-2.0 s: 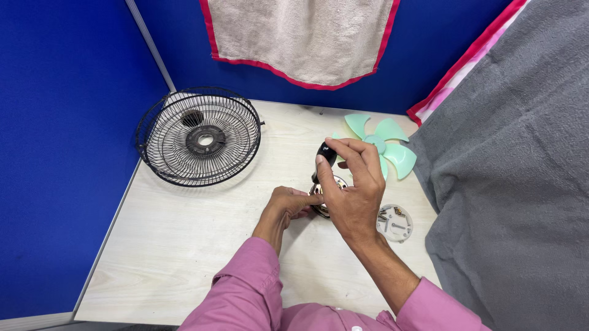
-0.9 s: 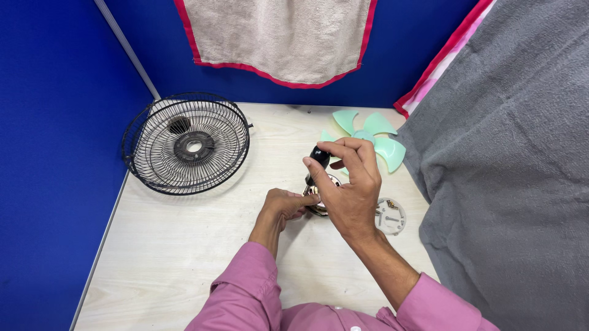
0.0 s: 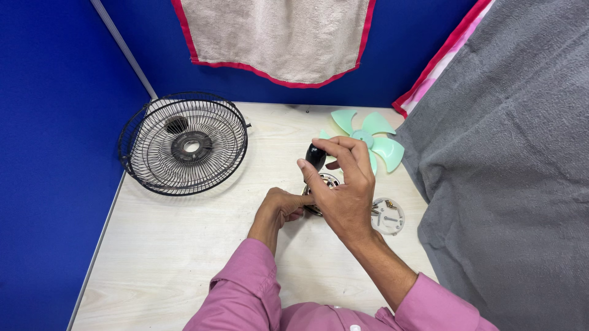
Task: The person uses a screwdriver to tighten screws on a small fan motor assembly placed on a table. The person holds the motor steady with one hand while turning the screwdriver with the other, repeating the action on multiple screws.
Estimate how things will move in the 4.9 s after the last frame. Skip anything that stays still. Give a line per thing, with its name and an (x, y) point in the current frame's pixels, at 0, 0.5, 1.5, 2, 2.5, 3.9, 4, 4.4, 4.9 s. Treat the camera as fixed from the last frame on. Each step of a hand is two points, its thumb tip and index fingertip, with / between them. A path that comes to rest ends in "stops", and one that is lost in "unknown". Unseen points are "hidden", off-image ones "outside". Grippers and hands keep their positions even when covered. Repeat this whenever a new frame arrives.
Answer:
right hand: (302, 166)/(315, 145) (306, 165)/(315, 145) (307, 160)/(312, 141) (312, 160)/(312, 140) (308, 163)/(312, 144) (308, 164)/(314, 145) (314, 162)/(317, 139) stops

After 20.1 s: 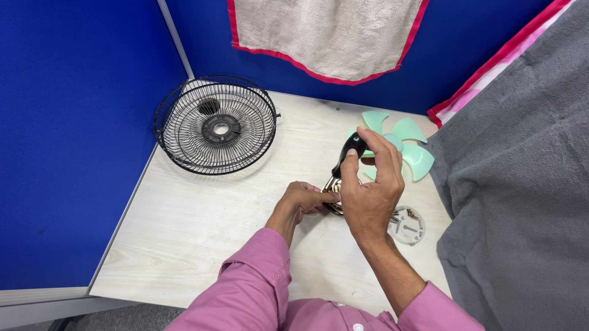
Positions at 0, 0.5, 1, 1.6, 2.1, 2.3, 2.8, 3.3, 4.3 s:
right hand: (351, 154)/(358, 130) (345, 154)/(355, 133) (342, 154)/(357, 138) (352, 152)/(361, 131) (352, 151)/(364, 131) (342, 152)/(358, 131) (345, 153)/(358, 129) (349, 157)/(359, 128) (369, 147)/(388, 125)

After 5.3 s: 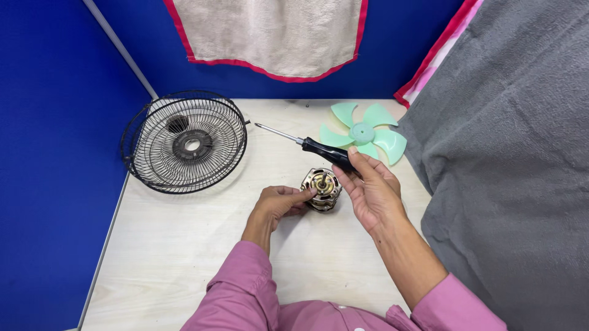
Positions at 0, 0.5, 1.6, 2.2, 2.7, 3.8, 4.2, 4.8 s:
black-handled screwdriver: (315, 147) (311, 152) (321, 162) (302, 175) (304, 176) (326, 161) (324, 161) (319, 165)
right hand: (354, 153)/(351, 155) (349, 153)/(359, 147) (325, 154)/(338, 133) (297, 175)/(310, 149) (297, 184)/(309, 150) (327, 163)/(350, 127) (323, 164)/(343, 128) (315, 166)/(331, 132)

